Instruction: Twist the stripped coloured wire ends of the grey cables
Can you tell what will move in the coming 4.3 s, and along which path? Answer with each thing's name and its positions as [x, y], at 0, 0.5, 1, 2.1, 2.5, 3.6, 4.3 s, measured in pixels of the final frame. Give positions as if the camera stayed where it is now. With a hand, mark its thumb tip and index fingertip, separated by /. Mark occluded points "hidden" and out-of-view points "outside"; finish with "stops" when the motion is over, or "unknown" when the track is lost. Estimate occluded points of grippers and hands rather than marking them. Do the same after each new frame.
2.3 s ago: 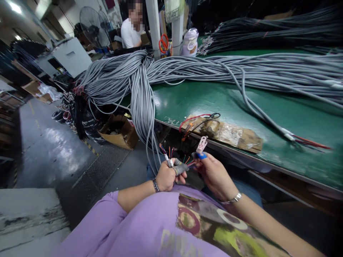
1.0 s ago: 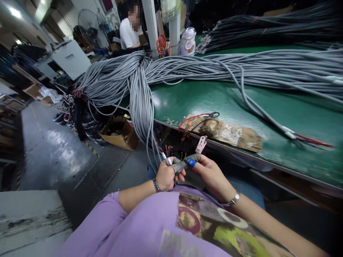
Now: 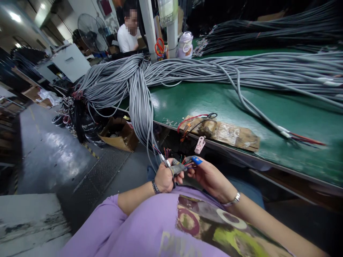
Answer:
grey cable with stripped coloured wire ends: [168, 164] [173, 157] [179, 154] stops
left hand: [184, 165]/[179, 169] [190, 160]/[183, 163] [196, 159]/[191, 160] [195, 159]/[189, 160] [198, 161]/[192, 162] [195, 159]/[188, 162] [196, 160]/[189, 162]
right hand: [192, 158]/[190, 163] [203, 142]/[193, 151] [206, 136]/[196, 145] [204, 137]/[197, 145] [203, 136]/[196, 143] [204, 140]/[196, 147] [207, 136]/[197, 143]

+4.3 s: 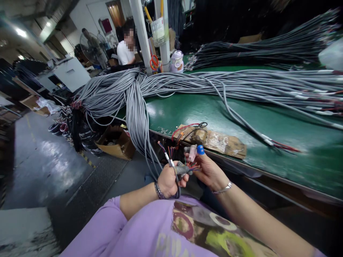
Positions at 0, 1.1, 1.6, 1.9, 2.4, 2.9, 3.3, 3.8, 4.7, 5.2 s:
grey cable with stripped coloured wire ends: [173, 165] [173, 166] [171, 170] [172, 167] [172, 166] [170, 169] [175, 174] [174, 173] [179, 165] [175, 170]
left hand: [189, 168]/[183, 170] [191, 167]/[186, 172] [189, 170]/[183, 174] [188, 168]/[183, 171] [188, 166]/[183, 169] [188, 168]/[182, 173] [195, 177]/[188, 179] [192, 173]/[188, 179] [196, 168]/[194, 174] [192, 172]/[188, 177]
right hand: [198, 145]/[190, 152] [196, 145]/[189, 151] [196, 148]/[190, 153] [196, 149]/[189, 153] [196, 146]/[190, 151] [203, 149]/[192, 157] [189, 171]/[190, 174] [190, 168]/[190, 171] [197, 146]/[190, 154] [201, 155]/[191, 162]

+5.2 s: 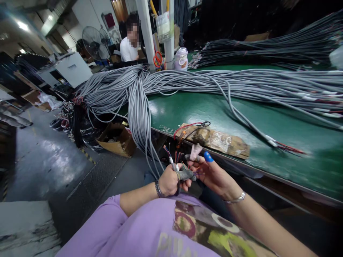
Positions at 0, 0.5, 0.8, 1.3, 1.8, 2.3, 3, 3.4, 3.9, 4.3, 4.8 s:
grey cable with stripped coloured wire ends: [176, 168] [174, 170] [173, 168] [173, 168] [176, 163] [177, 165] [173, 164] [173, 164] [173, 169] [182, 175] [175, 171]
left hand: [194, 171]/[189, 175] [191, 170]/[187, 177] [189, 167]/[185, 174] [189, 167]/[185, 174] [193, 164]/[189, 169] [194, 166]/[191, 172] [190, 160]/[187, 167] [190, 160]/[187, 167] [189, 166]/[186, 173] [202, 181]/[193, 184] [193, 169]/[189, 176]
right hand: [203, 154]/[192, 161] [190, 167]/[192, 170] [193, 165]/[195, 169] [195, 164]/[195, 169] [202, 147]/[193, 157] [203, 144]/[192, 153] [202, 145]/[192, 153] [202, 143]/[191, 151] [206, 150]/[192, 158] [191, 172]/[192, 176] [194, 171]/[190, 170]

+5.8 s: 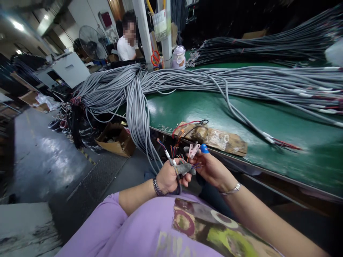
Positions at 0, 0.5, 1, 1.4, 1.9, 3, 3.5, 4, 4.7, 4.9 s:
grey cable with stripped coloured wire ends: [174, 163] [176, 163] [173, 166] [176, 161] [173, 167] [174, 170] [179, 173] [178, 173] [169, 168] [167, 167]
left hand: [191, 164]/[189, 169] [195, 163]/[193, 170] [192, 166]/[189, 172] [192, 164]/[190, 167] [191, 166]/[188, 172] [191, 167]/[187, 174] [200, 179]/[193, 186] [196, 175]/[192, 181] [183, 161]/[182, 168] [181, 161]/[180, 168]
right hand: [202, 144]/[191, 153] [200, 143]/[191, 152] [197, 144]/[190, 151] [197, 141]/[189, 149] [199, 143]/[191, 150] [200, 152]/[191, 162] [191, 164]/[190, 169] [189, 169]/[191, 173] [186, 163]/[192, 169] [192, 163]/[194, 169]

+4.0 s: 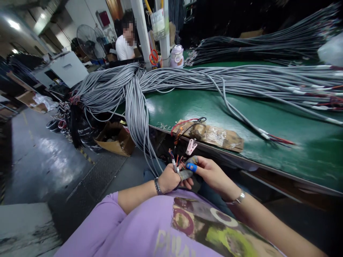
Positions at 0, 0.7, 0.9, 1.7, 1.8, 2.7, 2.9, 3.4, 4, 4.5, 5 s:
grey cable with stripped coloured wire ends: [177, 169] [168, 164] [166, 164] [175, 160] [176, 160] [171, 162] [173, 162] [171, 166] [169, 164] [173, 159] [174, 160]
left hand: [194, 170]/[190, 177] [181, 158]/[181, 165] [179, 158]/[179, 165] [192, 160]/[190, 167] [192, 159]/[190, 168] [185, 156]/[185, 163] [188, 157]/[187, 165] [187, 163]/[185, 169] [186, 162]/[185, 169] [190, 157]/[185, 163] [192, 158]/[186, 165]
right hand: [187, 165]/[189, 168] [184, 159]/[191, 165] [190, 159]/[192, 165] [195, 139]/[186, 145] [195, 139]/[186, 144] [195, 140]/[191, 147] [195, 140]/[190, 145] [192, 152]/[187, 160] [200, 150]/[192, 155] [199, 140]/[188, 148] [197, 139]/[190, 146]

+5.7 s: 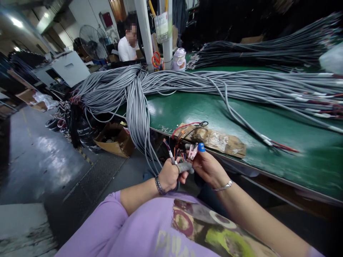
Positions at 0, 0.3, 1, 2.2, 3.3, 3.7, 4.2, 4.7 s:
grey cable with stripped coloured wire ends: [175, 163] [175, 163] [173, 171] [167, 166] [174, 167] [170, 172] [169, 171] [171, 168]
left hand: [194, 161]/[188, 167] [193, 162]/[187, 169] [191, 172]/[186, 178] [183, 164]/[182, 170] [190, 163]/[186, 167] [186, 165]/[181, 170] [187, 173]/[187, 172] [190, 168]/[192, 165]
right hand: [200, 142]/[190, 149] [202, 144]/[190, 151] [189, 168]/[188, 170] [190, 164]/[191, 166] [204, 143]/[190, 150] [189, 166]/[190, 168] [189, 166]/[189, 170] [198, 142]/[191, 153]

